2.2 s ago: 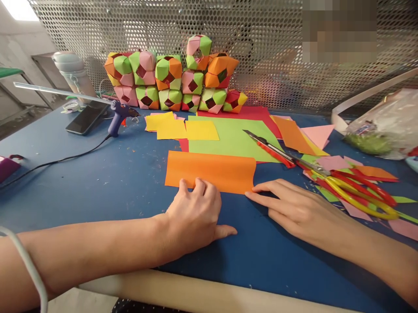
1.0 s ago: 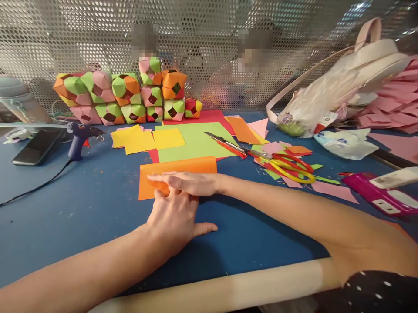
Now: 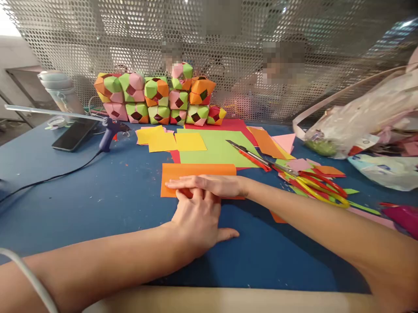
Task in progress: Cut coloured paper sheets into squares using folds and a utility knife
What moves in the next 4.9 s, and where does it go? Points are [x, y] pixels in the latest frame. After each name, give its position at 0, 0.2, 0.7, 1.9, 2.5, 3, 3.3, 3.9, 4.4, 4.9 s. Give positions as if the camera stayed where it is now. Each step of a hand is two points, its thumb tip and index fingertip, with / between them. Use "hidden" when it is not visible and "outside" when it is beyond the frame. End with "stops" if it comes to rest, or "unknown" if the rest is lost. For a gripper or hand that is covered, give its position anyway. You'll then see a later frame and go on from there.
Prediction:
orange paper sheet: [199, 174] [200, 174] [200, 181] [200, 180] [195, 184] [200, 181] [200, 182] [199, 181] [198, 180] [204, 180]
left hand: [238, 233]/[215, 195] [240, 236]/[214, 198] [238, 235]/[212, 200] [234, 229]/[211, 203] [228, 241]/[228, 232] [191, 213]/[186, 209] [179, 211]/[173, 206] [182, 215]/[171, 201] [193, 218]/[182, 205] [202, 198]/[200, 170]
right hand: [187, 183]/[166, 192] [174, 176]/[153, 188] [164, 191]/[149, 174] [205, 173]/[197, 163] [211, 190]/[207, 193] [196, 220]/[190, 200] [213, 221]/[210, 205] [229, 208]/[240, 209] [223, 213]/[226, 211] [251, 156]/[251, 148]

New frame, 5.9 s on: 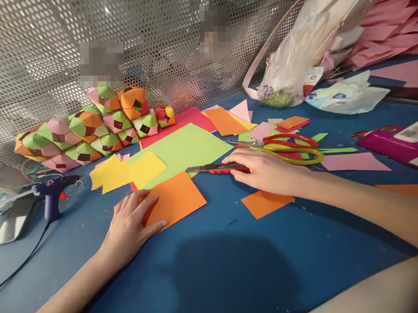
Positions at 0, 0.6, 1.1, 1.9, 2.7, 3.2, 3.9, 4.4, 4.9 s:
orange paper sheet: [165, 203] [167, 201] [160, 209] [171, 207] [170, 201] [169, 200] [169, 200] [169, 200] hidden
red utility knife: [222, 169] [220, 166] [222, 174] [247, 204] [245, 189] [250, 193] [251, 196] [252, 203] [252, 206]
left hand: [162, 217]/[157, 199] [158, 220]/[157, 207] [145, 223]/[157, 214] [174, 240]/[189, 214] [180, 224]/[188, 203] [170, 220]/[185, 203] unknown
right hand: [234, 169]/[224, 166] [234, 165]/[223, 163] [237, 172]/[225, 170] [265, 208]/[249, 200] [257, 187]/[244, 188] [262, 193]/[246, 193] [264, 199]/[249, 200] [270, 207]/[248, 203] [271, 214]/[249, 208]

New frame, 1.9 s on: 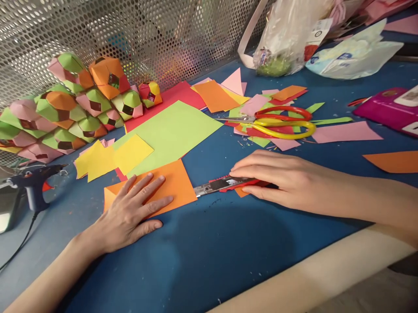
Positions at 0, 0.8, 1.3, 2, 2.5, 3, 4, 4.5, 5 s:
red utility knife: [230, 183] [229, 169] [233, 173] [234, 176] [235, 183] [234, 186] [225, 200] [219, 206] [210, 212]
left hand: [160, 222]/[174, 197] [164, 208]/[173, 186] [156, 204]/[170, 186] unknown
right hand: [246, 186]/[231, 179] [240, 166]/[228, 168] [245, 172]/[230, 172] [245, 178]/[231, 179] [251, 185]/[230, 183] [252, 192]/[231, 188] [254, 210]/[229, 204] [248, 215]/[224, 210] [240, 221]/[215, 218]

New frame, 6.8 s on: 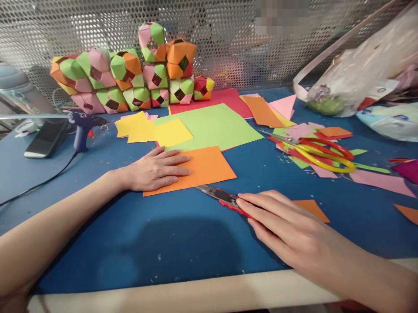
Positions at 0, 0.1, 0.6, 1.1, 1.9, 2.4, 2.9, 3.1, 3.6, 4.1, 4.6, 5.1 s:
red utility knife: [228, 200] [225, 199] [228, 203] [225, 204] [209, 204] [203, 204] [200, 203] [196, 204] [194, 205] [185, 210] [237, 134] [235, 141]
right hand: [257, 221]/[242, 220] [253, 220]/[240, 220] [254, 228]/[242, 227] [247, 230]/[236, 228] [231, 233]/[219, 230] [220, 233]/[210, 232] [215, 234]/[207, 234] [212, 235]/[203, 233] [206, 238]/[207, 243] [203, 237]/[182, 234] [247, 142]/[237, 136] [201, 161]/[201, 145]

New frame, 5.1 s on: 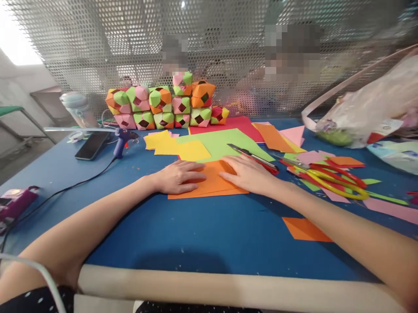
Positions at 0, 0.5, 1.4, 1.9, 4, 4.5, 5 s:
orange paper sheet: [209, 177] [208, 178] [210, 175] [209, 175] [214, 189] [215, 193] [211, 185]
left hand: [197, 186]/[206, 179] [195, 178]/[203, 168] [193, 176]/[201, 164] [192, 176]/[200, 165] [201, 193]/[205, 185] [207, 188]/[209, 172] [189, 176]/[198, 168]
right hand: [219, 174]/[219, 161] [229, 169]/[223, 161] stops

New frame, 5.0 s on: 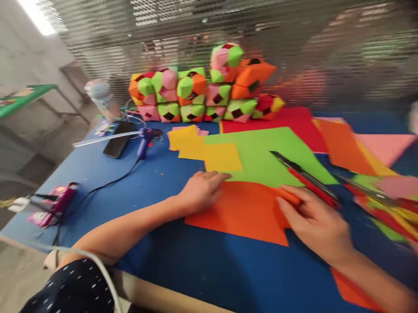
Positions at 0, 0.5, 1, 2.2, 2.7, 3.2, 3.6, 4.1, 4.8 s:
orange paper sheet: [245, 204] [239, 191] [240, 182] [245, 189] [247, 186] [241, 206] [232, 198] [230, 201] [230, 202]
orange paper half-sheet: hidden hidden [232, 209] [308, 177] [278, 167] stops
left hand: [219, 188]/[230, 178] [214, 176]/[224, 172] [219, 170]/[224, 166] [224, 182]/[218, 178] [231, 180]/[221, 173] [224, 182]/[223, 177] [220, 175]/[222, 173] [222, 176]/[225, 176] [220, 179]/[226, 178]
right hand: [281, 199]/[278, 187] [284, 193]/[280, 178] [276, 168]/[271, 164] [260, 184]/[249, 172] [258, 185]/[255, 179] [274, 190]/[275, 189] [259, 203]/[246, 203] [254, 210]/[242, 210] [256, 216]/[244, 218]

